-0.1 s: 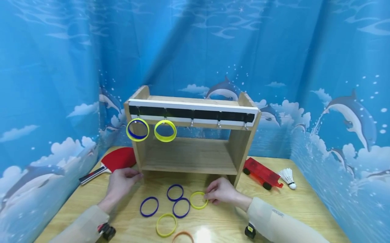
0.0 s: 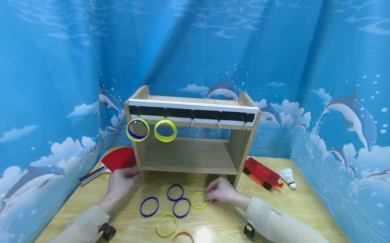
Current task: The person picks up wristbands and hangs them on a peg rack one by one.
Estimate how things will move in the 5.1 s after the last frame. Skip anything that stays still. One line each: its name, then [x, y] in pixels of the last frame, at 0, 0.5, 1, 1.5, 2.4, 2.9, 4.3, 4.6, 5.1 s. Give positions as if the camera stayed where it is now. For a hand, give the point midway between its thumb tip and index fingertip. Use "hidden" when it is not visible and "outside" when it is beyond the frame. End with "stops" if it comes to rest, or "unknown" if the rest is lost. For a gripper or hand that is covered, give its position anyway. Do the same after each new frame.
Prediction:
yellow wristband: [199, 200] [198, 200] [198, 200] [198, 200] [198, 185] [195, 171] [192, 133] stops
right hand: [204, 197] [203, 199] [204, 197] [204, 194] [205, 180] [205, 167] [202, 136] stops

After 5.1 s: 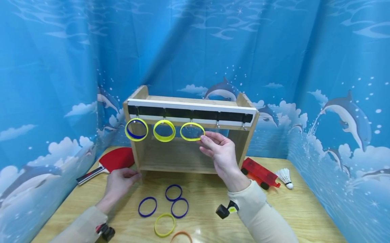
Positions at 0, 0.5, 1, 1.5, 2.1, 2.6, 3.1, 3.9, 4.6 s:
orange wristband: [181, 238] [181, 238] [181, 238] [181, 238] [181, 238] [181, 239] [182, 238] [182, 229] [182, 203]
right hand: [202, 135] [199, 139] [197, 140] [193, 189] [186, 237] [183, 238] [184, 234] [186, 219] [188, 196]

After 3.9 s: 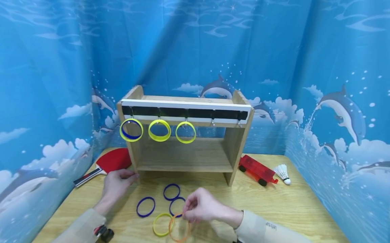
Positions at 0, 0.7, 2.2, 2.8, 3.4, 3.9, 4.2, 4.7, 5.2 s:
orange wristband: [179, 228] [178, 202] [190, 134] [190, 129] [189, 132] [187, 132] stops
right hand: [183, 218] [185, 195] [200, 135] [201, 132] [198, 136] [195, 137] [195, 137] [195, 152] [188, 201]

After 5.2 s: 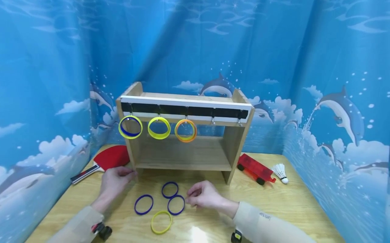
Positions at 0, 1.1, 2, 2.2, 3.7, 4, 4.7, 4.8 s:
blue wristband: [176, 205] [176, 206] [181, 207] [183, 202] [216, 145] [218, 136] [220, 127] [220, 127]
right hand: [187, 199] [181, 203] [185, 198] [188, 194] [225, 138] [230, 131] stops

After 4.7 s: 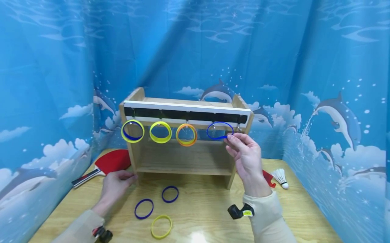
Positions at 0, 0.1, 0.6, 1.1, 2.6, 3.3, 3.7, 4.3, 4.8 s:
blue wristband: [220, 131] [220, 131] [217, 134] [214, 135] stops
blue wristband: [144, 209] [144, 209] [144, 209] [144, 209] [144, 209] [142, 211] [142, 210] [141, 201] [156, 188]
right hand: [231, 133] [231, 135] [224, 140] [220, 142] [148, 204] [148, 204] [147, 202] [147, 192] [164, 178]

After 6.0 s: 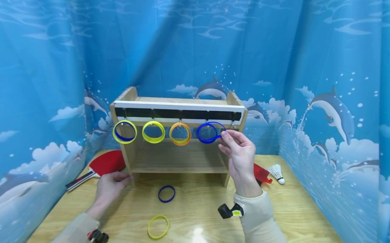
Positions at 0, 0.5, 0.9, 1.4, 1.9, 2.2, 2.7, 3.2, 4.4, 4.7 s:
yellow wristband: [158, 227] [158, 227] [158, 227] [158, 227] [158, 227] [158, 227] [158, 226] [159, 228] [191, 187] [202, 170]
right hand: [224, 132] [219, 137] [218, 139] [190, 177] [166, 215] [163, 218] [163, 219] [163, 219] [196, 179] [210, 163]

